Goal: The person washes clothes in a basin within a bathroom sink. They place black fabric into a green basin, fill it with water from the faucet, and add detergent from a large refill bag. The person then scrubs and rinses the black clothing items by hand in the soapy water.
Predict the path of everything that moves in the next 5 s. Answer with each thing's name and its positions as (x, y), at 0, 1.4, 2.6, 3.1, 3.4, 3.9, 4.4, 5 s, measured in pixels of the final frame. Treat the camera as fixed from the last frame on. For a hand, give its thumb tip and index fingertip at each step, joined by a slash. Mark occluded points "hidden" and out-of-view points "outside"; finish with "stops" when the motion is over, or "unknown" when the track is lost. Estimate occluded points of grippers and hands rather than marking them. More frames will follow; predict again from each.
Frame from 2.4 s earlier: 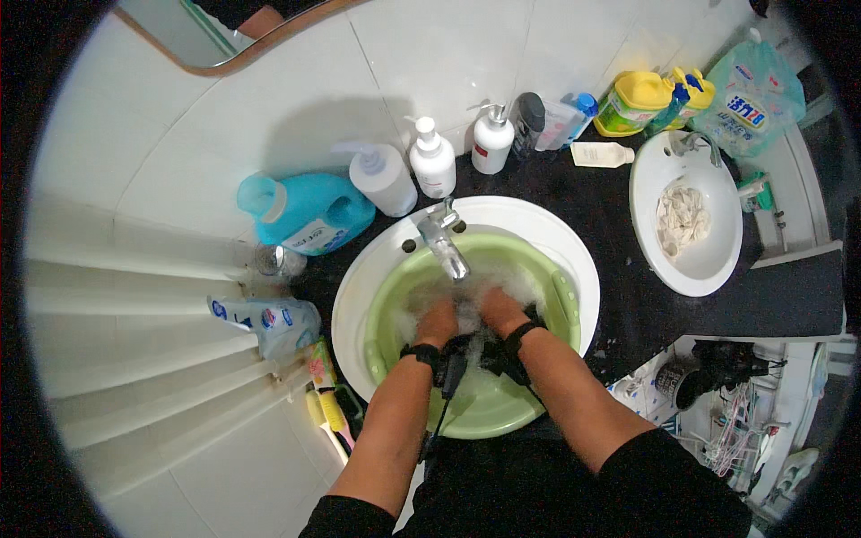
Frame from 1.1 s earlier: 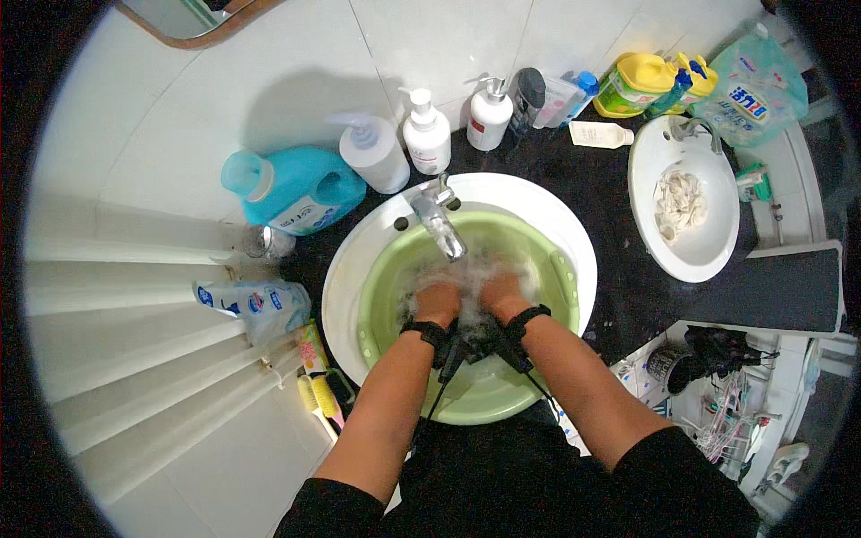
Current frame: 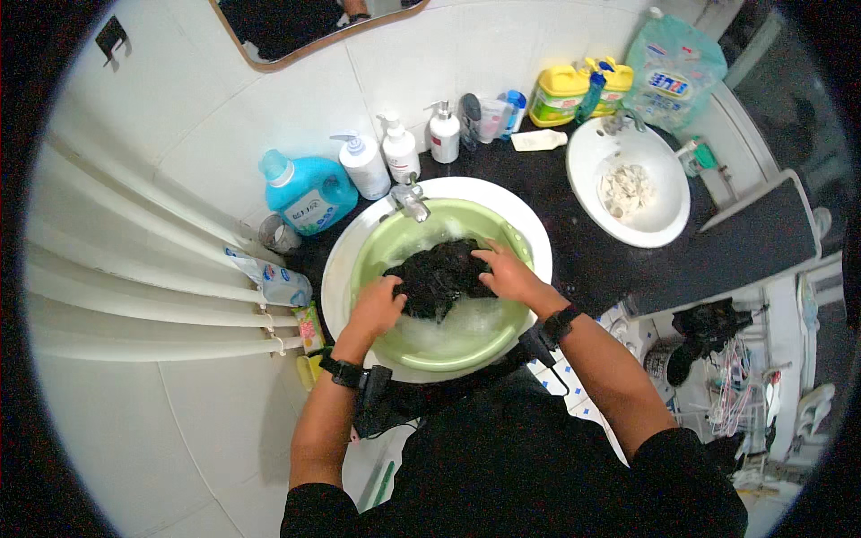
green plastic basin: (443, 285) (583, 275) (614, 285) stops
black drawstring shorts: (439, 277) (578, 268) (594, 261) (622, 271) (667, 283) (627, 291) (653, 262) (632, 277)
left hand: (404, 300)/(400, 282) (514, 256)/(499, 250) (562, 299)/(561, 269) (593, 287)/(592, 267) (615, 267)/(619, 249) (619, 252)/(619, 245) (685, 203)/(689, 193) (566, 194)/(579, 193)
right hand: (481, 278)/(473, 253) (644, 274)/(650, 264) (567, 296)/(573, 285) (659, 276)/(652, 263) (731, 264)/(725, 251) (736, 285)/(727, 273) (615, 281)/(660, 248) (706, 284)/(701, 267)

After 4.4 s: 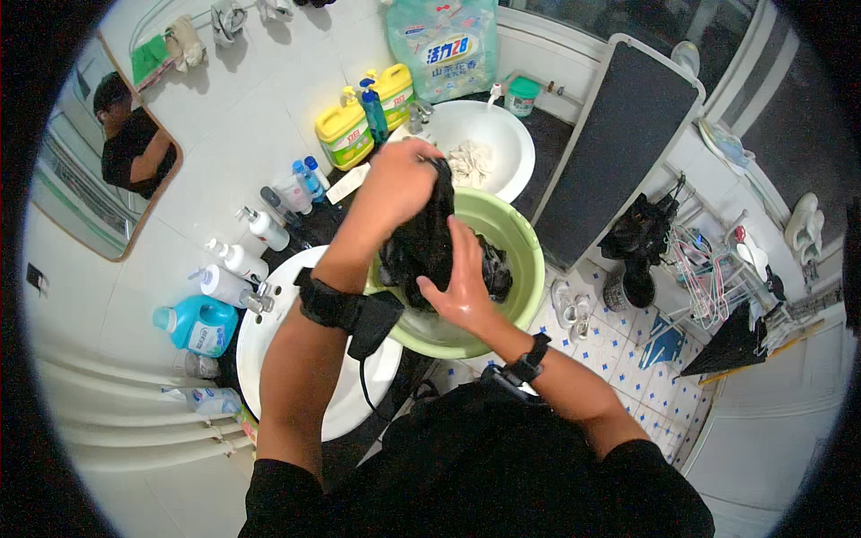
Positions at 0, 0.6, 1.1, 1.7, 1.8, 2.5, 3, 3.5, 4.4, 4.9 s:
black drawstring shorts: (428, 242) (455, 259) (457, 249) (461, 275) (459, 276) (460, 273) (446, 239) (445, 278) (453, 278) (451, 265)
left hand: (422, 166)/(433, 151) (343, 229)/(359, 219) (326, 225)/(344, 210) (369, 297)/(384, 277) (373, 305)/(387, 284) (347, 263)/(345, 249) (378, 182)/(370, 173) (440, 272)/(414, 243) (443, 290)/(436, 265) (399, 259)/(391, 253)
right hand: (431, 274)/(456, 217) (562, 211)/(543, 199) (582, 225)/(567, 200) (558, 273)/(541, 265) (553, 282)/(536, 272) (564, 274)/(562, 253) (499, 184)/(494, 182) (445, 258)/(449, 232) (442, 269)/(463, 253) (493, 215)/(496, 205)

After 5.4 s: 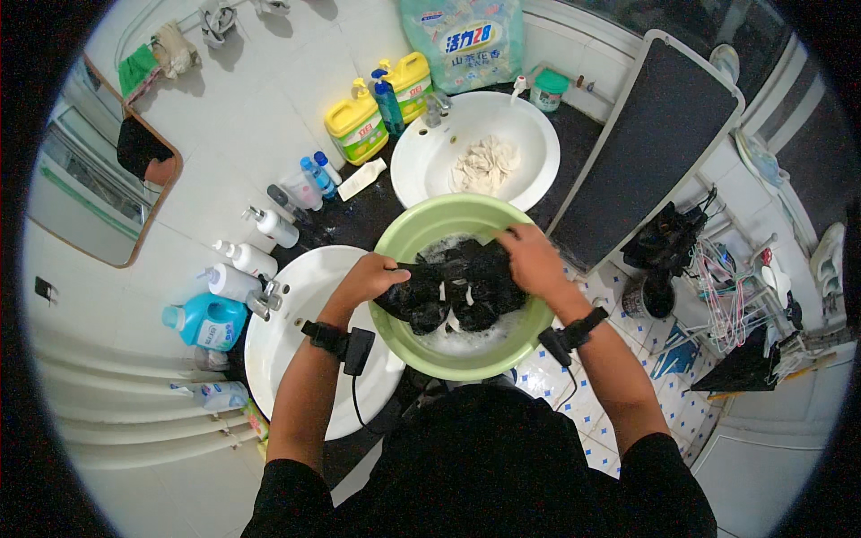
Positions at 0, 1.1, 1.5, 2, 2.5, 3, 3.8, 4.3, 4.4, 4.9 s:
left hand: (404, 274)/(395, 276) (446, 287)/(432, 276) (435, 298)/(433, 300) (427, 297)/(416, 292) (400, 276)/(402, 261) (416, 264)/(436, 257) (408, 266)/(434, 257) (419, 272)/(454, 265) (410, 275)/(439, 264) (405, 280)/(438, 269)
right hand: (512, 252)/(505, 231) (466, 286)/(475, 269) (467, 273)/(470, 273) (487, 283)/(493, 263) (495, 268)/(495, 253) (427, 267)/(444, 262) (412, 268)/(425, 274) (439, 241)/(451, 250) (412, 276)/(423, 281) (431, 249)/(444, 262)

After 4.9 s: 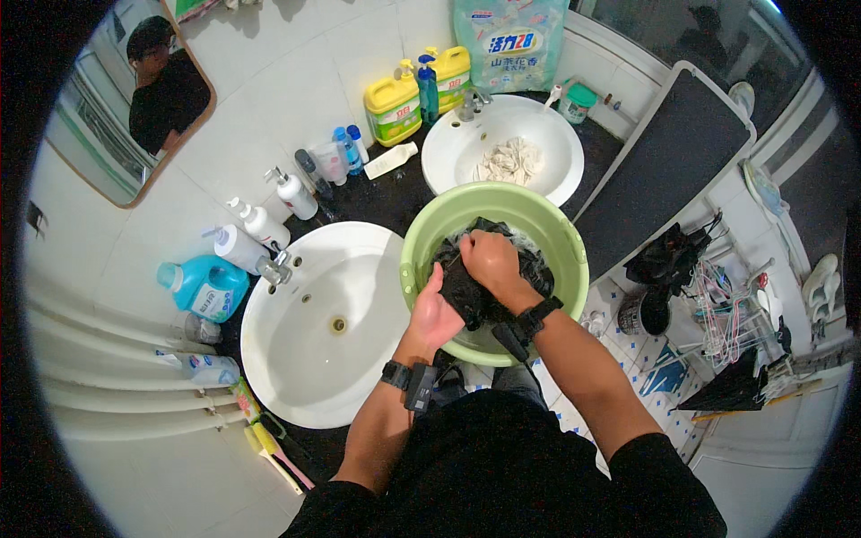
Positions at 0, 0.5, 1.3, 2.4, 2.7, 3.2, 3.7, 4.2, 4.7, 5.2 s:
left hand: (437, 260)/(470, 252) (434, 261)/(465, 253) (443, 261)/(475, 255) (473, 255)/(467, 241) (470, 261)/(459, 255) (482, 256)/(474, 252) (482, 288)/(464, 266) (464, 278)/(452, 268) (478, 279)/(446, 278) (487, 271)/(472, 267)
right hand: (464, 233)/(473, 247) (442, 263)/(453, 272) (481, 228)/(486, 239) (513, 258)/(525, 256) (512, 263)/(520, 251) (522, 248)/(518, 230) (484, 279)/(483, 259) (493, 256)/(495, 246) (535, 275)/(536, 260) (540, 254)/(547, 259)

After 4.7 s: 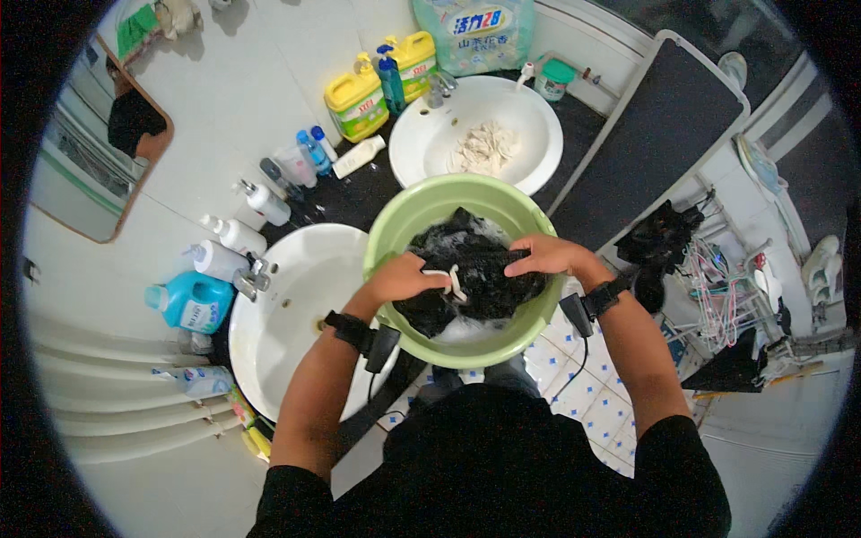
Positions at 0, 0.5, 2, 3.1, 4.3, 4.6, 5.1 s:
left hand: (447, 278)/(416, 276) (455, 269)/(442, 264) (414, 260)/(427, 255) (414, 265)/(427, 258) (420, 259)/(431, 257) (480, 271)/(468, 266) (461, 254)/(454, 249)
right hand: (507, 269)/(511, 251) (509, 249)/(519, 252) (428, 244)/(440, 256) (415, 276)/(424, 281) (478, 237)/(498, 247) (478, 278)/(493, 259) (502, 249)/(502, 235)

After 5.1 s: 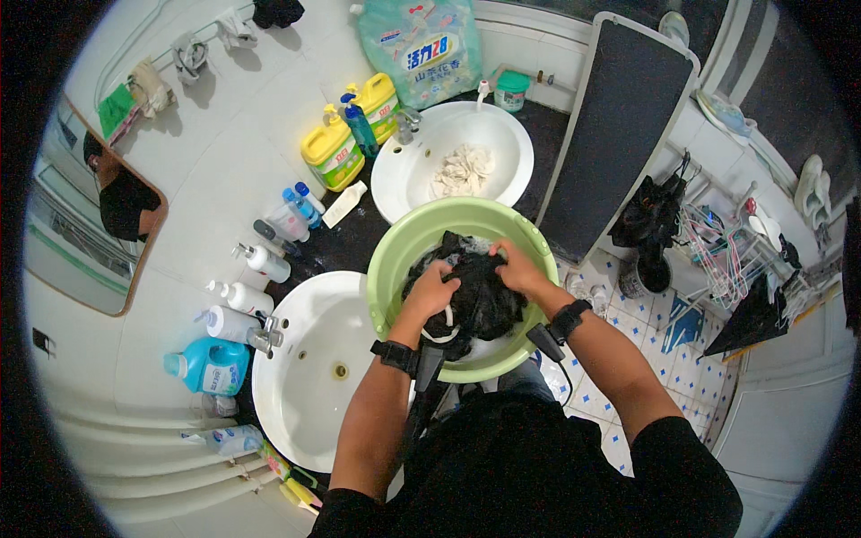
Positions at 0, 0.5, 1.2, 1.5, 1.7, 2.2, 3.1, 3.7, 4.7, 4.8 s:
black drawstring shorts: (468, 292) (462, 297) (463, 293) (459, 289) (456, 286) (454, 283) (454, 290) (456, 289) (451, 282) (449, 294)
left hand: (456, 276)/(449, 273) (466, 291)/(458, 291) (461, 285)/(451, 291) (450, 281)/(458, 290) (444, 281)/(459, 281) (440, 290)/(458, 284) (470, 282)/(485, 278) (471, 275)/(485, 276) (454, 277)/(481, 274) (460, 276)/(483, 274)
right hand: (494, 262)/(490, 249) (484, 273)/(482, 269) (489, 256)/(491, 257) (456, 276)/(468, 272) (443, 280)/(459, 280) (447, 291)/(458, 298) (476, 275)/(480, 260) (488, 254)/(490, 228) (456, 291)/(455, 277) (467, 269)/(465, 257)

